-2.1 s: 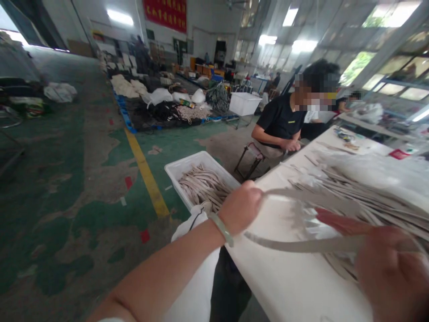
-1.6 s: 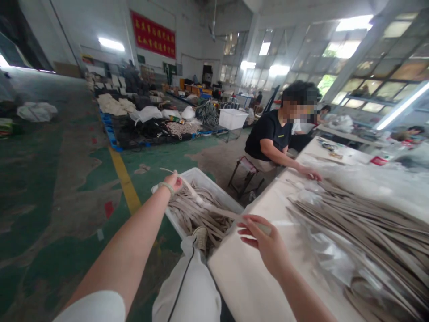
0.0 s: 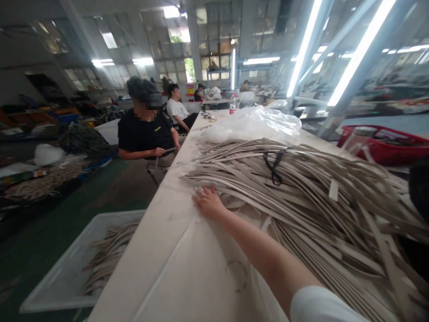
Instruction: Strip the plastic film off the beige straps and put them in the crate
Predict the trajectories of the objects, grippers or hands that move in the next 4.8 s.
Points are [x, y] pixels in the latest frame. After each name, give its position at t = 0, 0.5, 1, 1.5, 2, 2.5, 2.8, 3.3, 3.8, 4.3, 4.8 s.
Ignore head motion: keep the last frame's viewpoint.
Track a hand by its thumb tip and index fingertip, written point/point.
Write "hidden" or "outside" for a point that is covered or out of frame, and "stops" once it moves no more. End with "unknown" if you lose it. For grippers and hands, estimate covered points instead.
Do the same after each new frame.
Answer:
clear plastic sleeve: [186, 231] [195, 272] [185, 266] [192, 261] [191, 271] [165, 311] [165, 305] [162, 315] outside outside outside
beige strap: hidden hidden hidden hidden hidden hidden [308, 237] [294, 213] [247, 223] [238, 225] [232, 229]
right hand: [196, 202]/[194, 199] [172, 261]/[159, 272] [189, 282]/[195, 293] [197, 274]/[203, 281] [193, 286]/[203, 291] unknown

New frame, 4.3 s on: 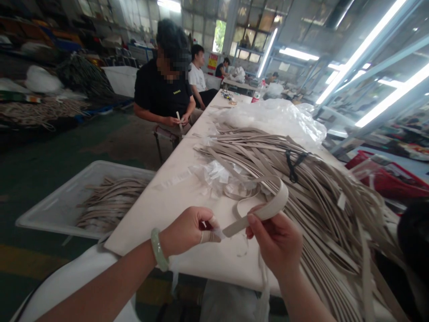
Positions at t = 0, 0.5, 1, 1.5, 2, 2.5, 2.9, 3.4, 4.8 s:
clear plastic sleeve: [180, 267] [181, 264] [201, 274] [187, 279] [188, 286] [187, 282] [184, 290] [196, 279] [216, 241]
beige strap: [276, 202] [266, 205] [241, 207] [279, 240] [261, 256] [260, 268] [264, 253] [251, 267] [214, 279]
left hand: [225, 239]/[218, 237] [226, 245]/[220, 241] [226, 257]/[223, 254] [221, 285]/[221, 270] [223, 279]/[222, 270] [218, 281]/[218, 276] [224, 284]/[219, 272] [225, 276]/[219, 268] [221, 212]/[213, 229]
right hand: [249, 219]/[250, 222] [236, 229]/[235, 231] [233, 233]/[223, 228] [241, 244]/[231, 236] [241, 250]/[228, 242] [251, 248]/[229, 247] [280, 230]/[266, 227] [275, 267]/[250, 244] [213, 253]/[207, 250]

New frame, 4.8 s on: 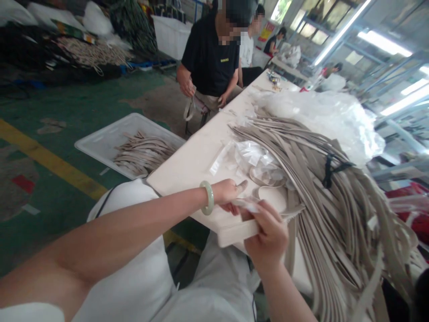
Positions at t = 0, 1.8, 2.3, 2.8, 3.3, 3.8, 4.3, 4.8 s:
clear plastic sleeve: [245, 206] [258, 210] [232, 171] [128, 143] hidden hidden hidden hidden
beige strap: [238, 233] [286, 200] [240, 168] [154, 148] hidden hidden hidden hidden
clear plastic sleeve: hidden [213, 157] [213, 157] [213, 157] [213, 157] [221, 157] [228, 182] [242, 231]
left hand: [252, 186]/[240, 197] [271, 212]/[256, 217] [208, 176]/[209, 178] [92, 114]/[98, 118] [158, 130]/[159, 135] [211, 180]/[207, 181] unknown

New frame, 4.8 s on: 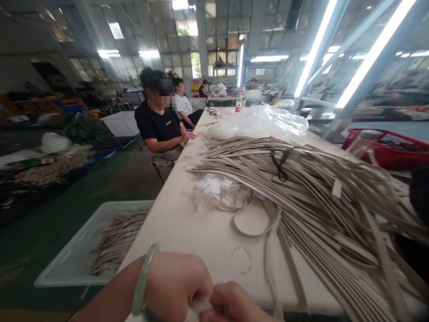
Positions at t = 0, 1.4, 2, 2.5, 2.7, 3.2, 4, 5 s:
clear plastic sleeve: [201, 306] [203, 258] [199, 278] [199, 276] [199, 276] [202, 280] [205, 282] [210, 292]
beige strap: hidden [271, 182] [263, 205] [264, 215] [265, 216] [265, 216] [250, 219] [233, 226]
left hand: outside/[183, 317] [219, 245]/[216, 248] [223, 254]/[216, 261] [222, 262]/[205, 260] [221, 255]/[207, 262] [224, 266]/[209, 268] [224, 264]/[214, 270] [228, 275]/[226, 274]

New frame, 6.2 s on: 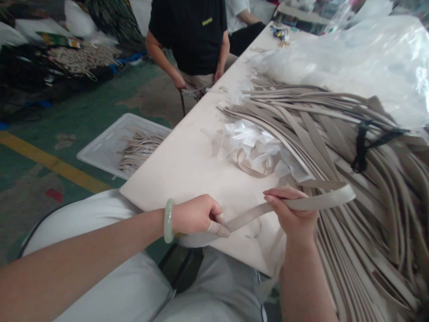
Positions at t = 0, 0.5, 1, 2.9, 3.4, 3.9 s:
clear plastic sleeve: [198, 240] [209, 239] [209, 234] [185, 248] [231, 261] [199, 252]
beige strap: [275, 206] [264, 211] [263, 210] [240, 245] [280, 260] [215, 197]
left hand: [233, 236]/[221, 234] [236, 238]/[223, 232] [243, 234]/[229, 229] [222, 266]/[221, 248] [181, 307]/[195, 288] [233, 199]/[229, 215]
right hand: [260, 198]/[260, 198] [234, 211]/[234, 213] [240, 208]/[237, 210] [319, 224]/[275, 220] unknown

